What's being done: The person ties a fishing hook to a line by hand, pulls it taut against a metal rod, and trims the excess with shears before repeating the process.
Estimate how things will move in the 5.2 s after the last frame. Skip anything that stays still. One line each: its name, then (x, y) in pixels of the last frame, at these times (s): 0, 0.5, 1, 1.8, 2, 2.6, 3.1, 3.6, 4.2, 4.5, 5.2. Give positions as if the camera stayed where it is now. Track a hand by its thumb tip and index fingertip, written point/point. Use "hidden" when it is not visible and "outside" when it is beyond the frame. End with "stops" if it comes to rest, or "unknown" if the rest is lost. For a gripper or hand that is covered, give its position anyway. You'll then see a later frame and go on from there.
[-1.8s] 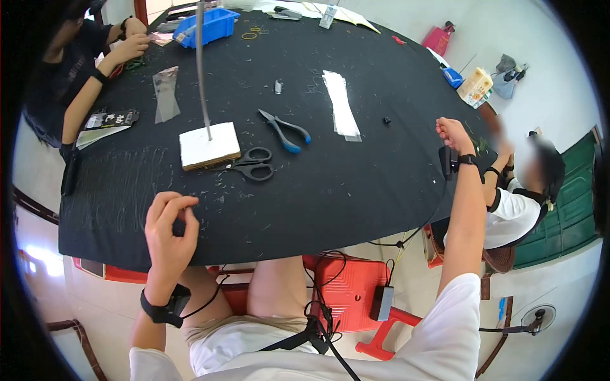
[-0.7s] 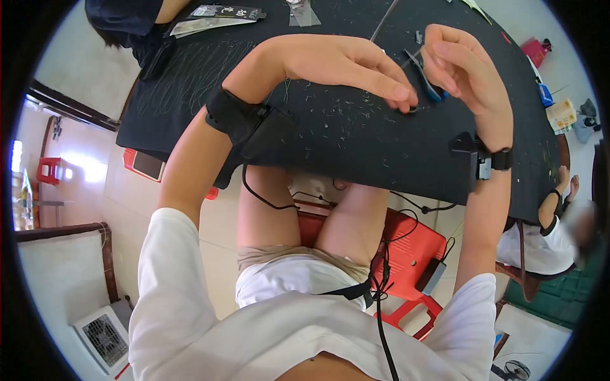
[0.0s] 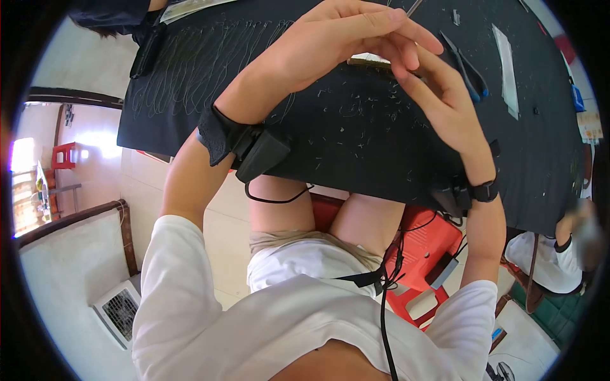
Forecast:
thin fishing line with hook: (398, 11) (402, 14) (404, 18) (409, 33) (421, 46) (415, 49) (409, 47) (408, 46) (411, 38) stops
left hand: (394, 9)/(432, 47) (402, 21)/(429, 52) (404, 25)/(432, 53) (395, 16)/(414, 42) (411, 61)/(414, 55) (406, 55)/(402, 50) (401, 46)/(397, 52) (398, 46)/(394, 50) (399, 38)/(399, 39) stops
right hand: (405, 75)/(391, 51) (393, 77)/(375, 63) (385, 85)/(365, 78) (429, 54)/(407, 45) (443, 44)/(423, 34) (438, 45)/(421, 35) (431, 50)/(416, 38) (430, 48)/(419, 36) (427, 52)/(419, 37) (421, 55)/(414, 41) (421, 53)/(414, 42)

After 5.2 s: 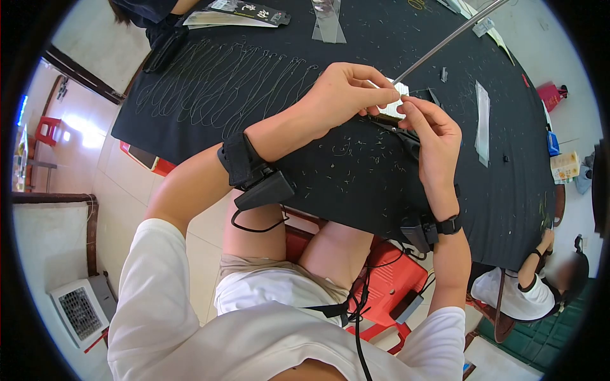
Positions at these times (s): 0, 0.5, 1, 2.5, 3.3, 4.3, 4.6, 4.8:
thin fishing line with hook: (400, 96) (400, 97) (403, 102) (403, 104) stops
left hand: (394, 95)/(395, 96) (395, 95)/(395, 96) (399, 101)/(398, 101) (398, 102)/(395, 104) (397, 111)/(394, 111) stops

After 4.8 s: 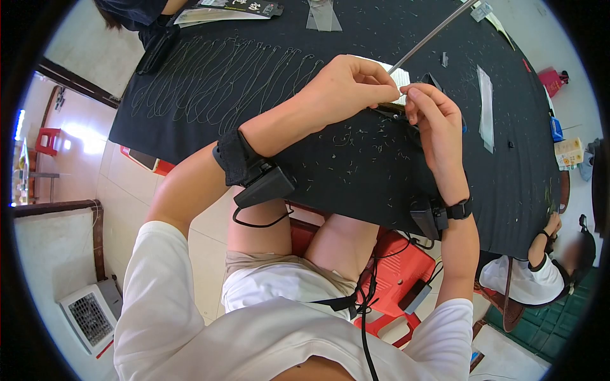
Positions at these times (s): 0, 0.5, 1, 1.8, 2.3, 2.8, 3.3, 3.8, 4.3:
thin fishing line with hook: (401, 93) (400, 93) (401, 94) (402, 95) (402, 97) (403, 99) (393, 101) (387, 107) (378, 105)
left hand: (398, 94)/(395, 96) (397, 93)/(395, 95) (395, 92)/(395, 97) (395, 93)/(396, 101) (396, 95)/(396, 100) (399, 96)/(398, 102) (401, 85)/(404, 91) (398, 89)/(400, 90) (384, 44)/(408, 27)
right hand: (415, 93)/(403, 89) (415, 93)/(404, 89) (410, 98)/(403, 94) (414, 93)/(405, 91) (415, 94)/(405, 91) (412, 98)/(405, 92) (394, 116)/(390, 109) (388, 126)/(385, 119) (373, 152)/(374, 146)

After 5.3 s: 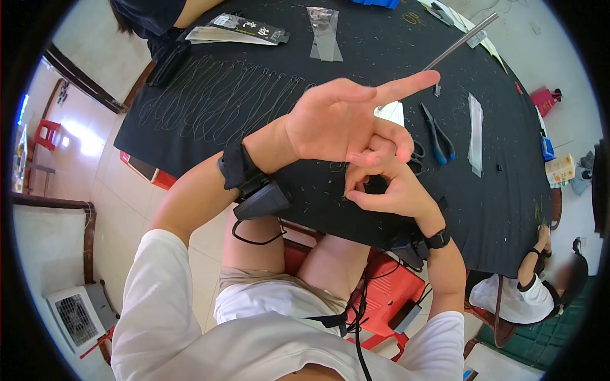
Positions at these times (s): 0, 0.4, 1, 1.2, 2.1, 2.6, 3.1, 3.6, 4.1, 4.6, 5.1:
thin fishing line with hook: (345, 171) (353, 158) (353, 149) (353, 146) (395, 122) (388, 136) (384, 134) (390, 128) stops
left hand: (372, 84)/(427, 87) (383, 115)/(425, 96) (385, 82)/(427, 143) (377, 84)/(432, 143) (383, 111)/(399, 93) (380, 136)/(377, 132) (377, 134)/(375, 133) (384, 126)/(382, 127) (387, 122)/(386, 124) stops
right hand: (354, 197)/(353, 192) (347, 209)/(346, 203) (348, 210)/(347, 204) (347, 211)/(347, 206) (406, 137)/(410, 132) (396, 142)/(402, 139) (391, 142)/(396, 137) (407, 129)/(404, 124) (389, 139)/(396, 128) (395, 137)/(399, 130) (397, 137)/(400, 129)

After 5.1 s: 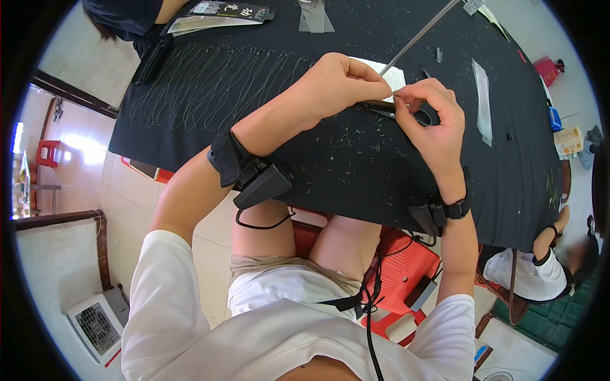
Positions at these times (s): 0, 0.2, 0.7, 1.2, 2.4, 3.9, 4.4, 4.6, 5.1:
blue-handled pliers: (428, 74) (428, 74) (442, 91) (439, 90) (404, 99) (404, 103) (408, 103) (406, 100) (406, 108)
thin fishing line with hook: (393, 93) (392, 94) (378, 76) (374, 71) (375, 77) (375, 81) (379, 76) (381, 74) (387, 78)
left hand: (387, 92)/(386, 91) (384, 92)/(380, 91) (371, 71)/(367, 73) (366, 67)/(361, 68) (368, 77)/(364, 77) unknown
right hand: (401, 104)/(403, 96) (440, 83)/(440, 77) (448, 99)/(451, 103) (466, 102)/(450, 109) (413, 124)/(422, 118) (414, 125)/(424, 121) (415, 125)/(421, 121) (418, 122)/(419, 120) (424, 124)/(416, 123)

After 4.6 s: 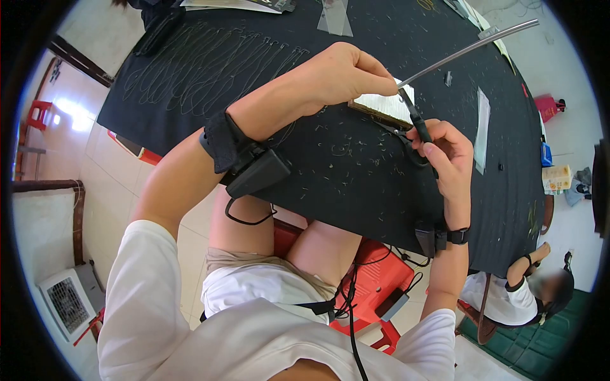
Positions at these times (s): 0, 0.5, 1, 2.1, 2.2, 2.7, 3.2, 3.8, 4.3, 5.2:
blue-handled pliers: (418, 122) (418, 130) (457, 117) (431, 107) stops
black scissors: (408, 143) (408, 143) (408, 143) (408, 143) (408, 143) (408, 143) (408, 143) (408, 143) (420, 142) (445, 137)
thin fishing line with hook: (398, 90) (405, 97) (398, 112) (404, 123) (405, 123) (409, 125) (409, 128) (404, 108) (392, 89) (392, 77)
left hand: (396, 90)/(389, 88) (400, 94)/(396, 96) (395, 107)/(390, 105) (402, 117)/(397, 116) (402, 117)/(398, 116) (401, 123)/(399, 122) (402, 126)/(399, 125) (398, 107)/(393, 104) (388, 85)/(381, 84) (390, 73)/(385, 75)
right hand: (425, 145)/(426, 143) (432, 149)/(423, 145) (456, 129)/(464, 128) (407, 137)/(410, 127) (407, 136)/(410, 127) (414, 133)/(418, 128) (414, 136)/(420, 134) (441, 132)/(440, 125) (427, 155)/(430, 141) (423, 150)/(409, 151)

